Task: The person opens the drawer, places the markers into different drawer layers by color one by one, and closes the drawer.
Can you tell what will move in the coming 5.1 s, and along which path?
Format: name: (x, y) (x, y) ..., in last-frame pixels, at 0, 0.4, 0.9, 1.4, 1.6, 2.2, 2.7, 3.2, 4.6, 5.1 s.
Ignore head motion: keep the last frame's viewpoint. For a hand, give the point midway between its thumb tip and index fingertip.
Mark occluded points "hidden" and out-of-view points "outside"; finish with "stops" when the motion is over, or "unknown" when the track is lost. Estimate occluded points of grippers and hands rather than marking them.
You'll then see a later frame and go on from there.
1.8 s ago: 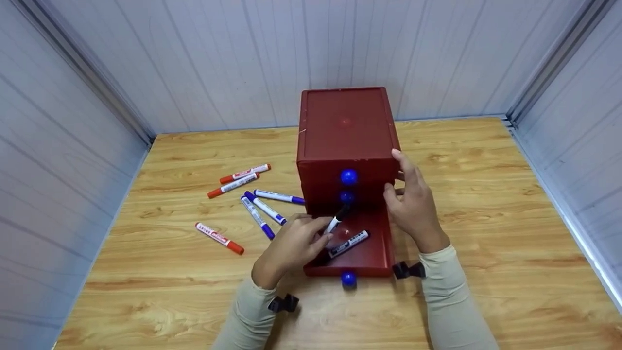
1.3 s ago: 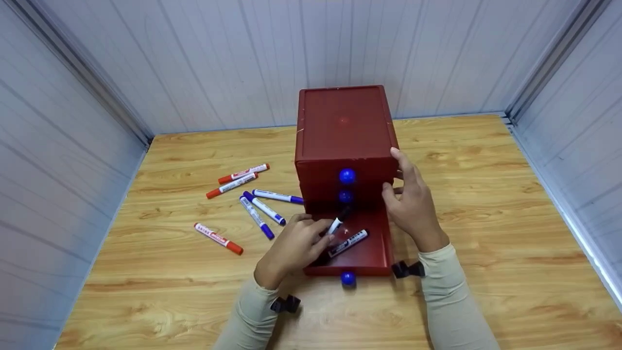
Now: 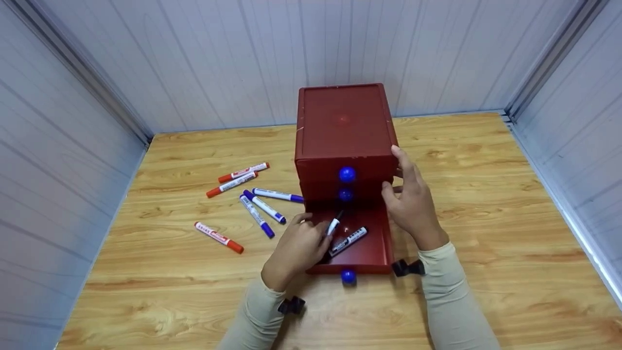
white marker with black cap: (333, 227) (328, 233) (326, 234) (319, 232) (316, 231) (307, 227) stops
left hand: (325, 233) (326, 231) (323, 233) (323, 234) (327, 234) (337, 244) (339, 262) (332, 269) (337, 251) (338, 242)

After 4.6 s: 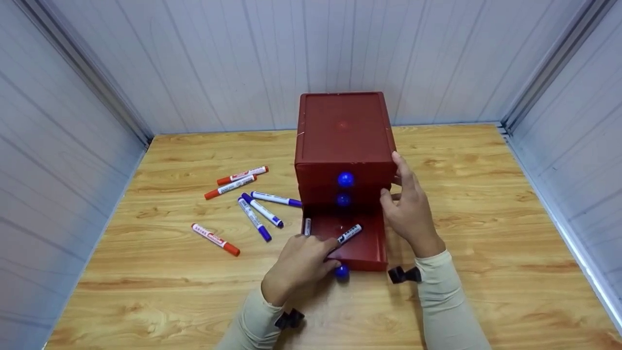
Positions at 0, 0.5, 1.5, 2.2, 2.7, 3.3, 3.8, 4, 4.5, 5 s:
left hand: (333, 256) (335, 247) (343, 249) (341, 256) (347, 261) (344, 269) (346, 265) (347, 262) stops

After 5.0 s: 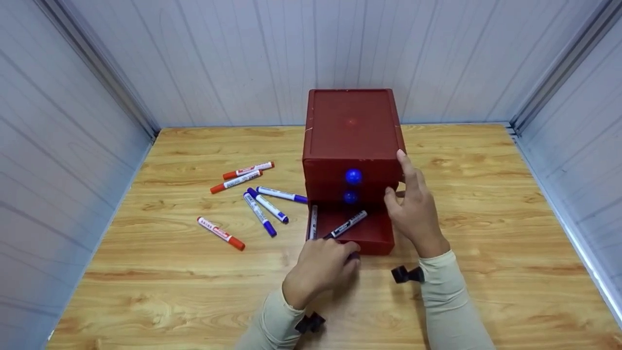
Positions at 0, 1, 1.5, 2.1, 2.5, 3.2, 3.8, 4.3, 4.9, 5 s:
red bottom drawer with blue knob: (351, 229) (351, 222) (350, 218) (349, 213) (349, 209) stops
left hand: (354, 255) (356, 239) (353, 229) (350, 222) (349, 220) (346, 217) (344, 211) (345, 201) (353, 204) (352, 204)

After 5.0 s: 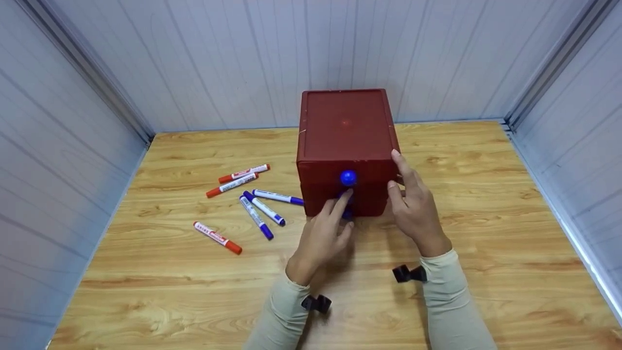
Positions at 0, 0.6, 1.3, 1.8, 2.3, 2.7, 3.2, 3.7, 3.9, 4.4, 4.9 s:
red middle drawer with blue knob: (347, 195) (346, 200) (347, 200) (346, 202) (347, 204) (346, 207) (348, 211) (348, 217) (350, 220) (351, 224) (349, 228)
left hand: (348, 205) (345, 205) (349, 206) (350, 208) (352, 214) (350, 220) (351, 229) (349, 242) (352, 248) (353, 259) (352, 267)

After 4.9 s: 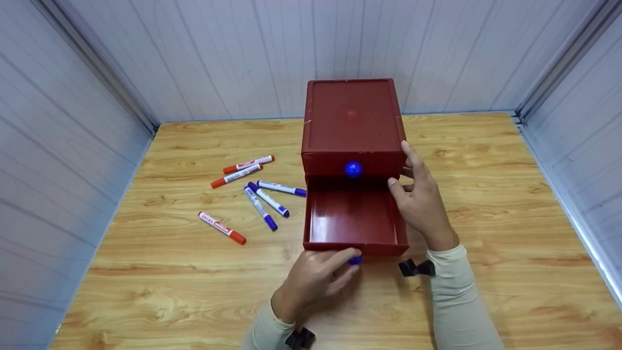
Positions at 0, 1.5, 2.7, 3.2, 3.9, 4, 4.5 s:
left hand: (356, 259) (295, 241) (265, 210) (266, 211) (264, 211) (263, 210) (260, 208)

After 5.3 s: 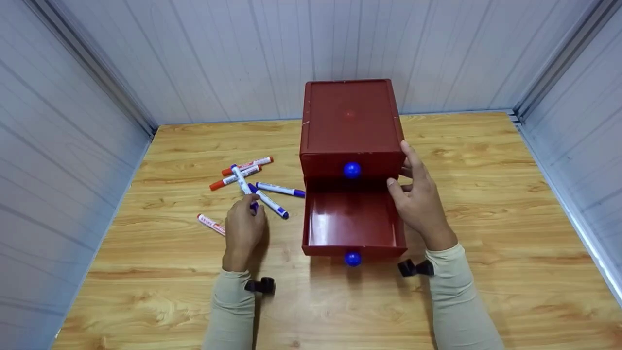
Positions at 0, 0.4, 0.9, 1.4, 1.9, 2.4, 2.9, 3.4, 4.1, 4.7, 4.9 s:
white marker with blue cap: (245, 189) (252, 182) (261, 183) (266, 183) (275, 181) (282, 182) (295, 182) (321, 191) (334, 200) (342, 209) (343, 209)
left hand: (257, 200) (264, 197) (271, 200) (275, 202) (282, 197) (288, 199) (300, 198) (323, 204) (336, 219) (342, 227) (344, 227)

